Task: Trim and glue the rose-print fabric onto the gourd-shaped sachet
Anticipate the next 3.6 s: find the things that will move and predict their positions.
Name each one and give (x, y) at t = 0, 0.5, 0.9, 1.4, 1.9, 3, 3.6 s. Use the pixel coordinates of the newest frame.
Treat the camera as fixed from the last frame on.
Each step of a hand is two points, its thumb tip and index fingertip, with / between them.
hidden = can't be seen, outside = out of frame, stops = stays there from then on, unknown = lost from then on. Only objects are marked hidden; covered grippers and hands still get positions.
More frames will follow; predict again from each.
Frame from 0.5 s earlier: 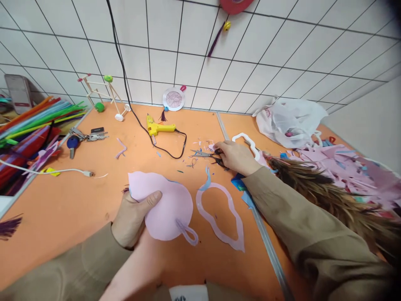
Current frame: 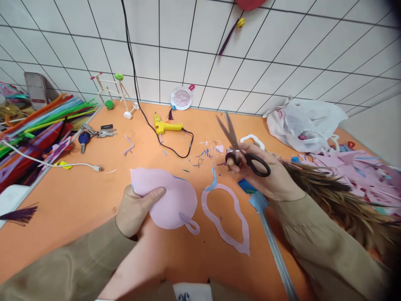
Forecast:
black-handled scissors: (239, 152) (225, 185) (208, 195) (207, 196) stops
right hand: (242, 153)/(232, 151) (219, 208)/(211, 187) (204, 221)/(203, 201) (206, 208)/(200, 199) (209, 205)/(200, 199) (205, 208)/(202, 199) (206, 208)/(202, 200)

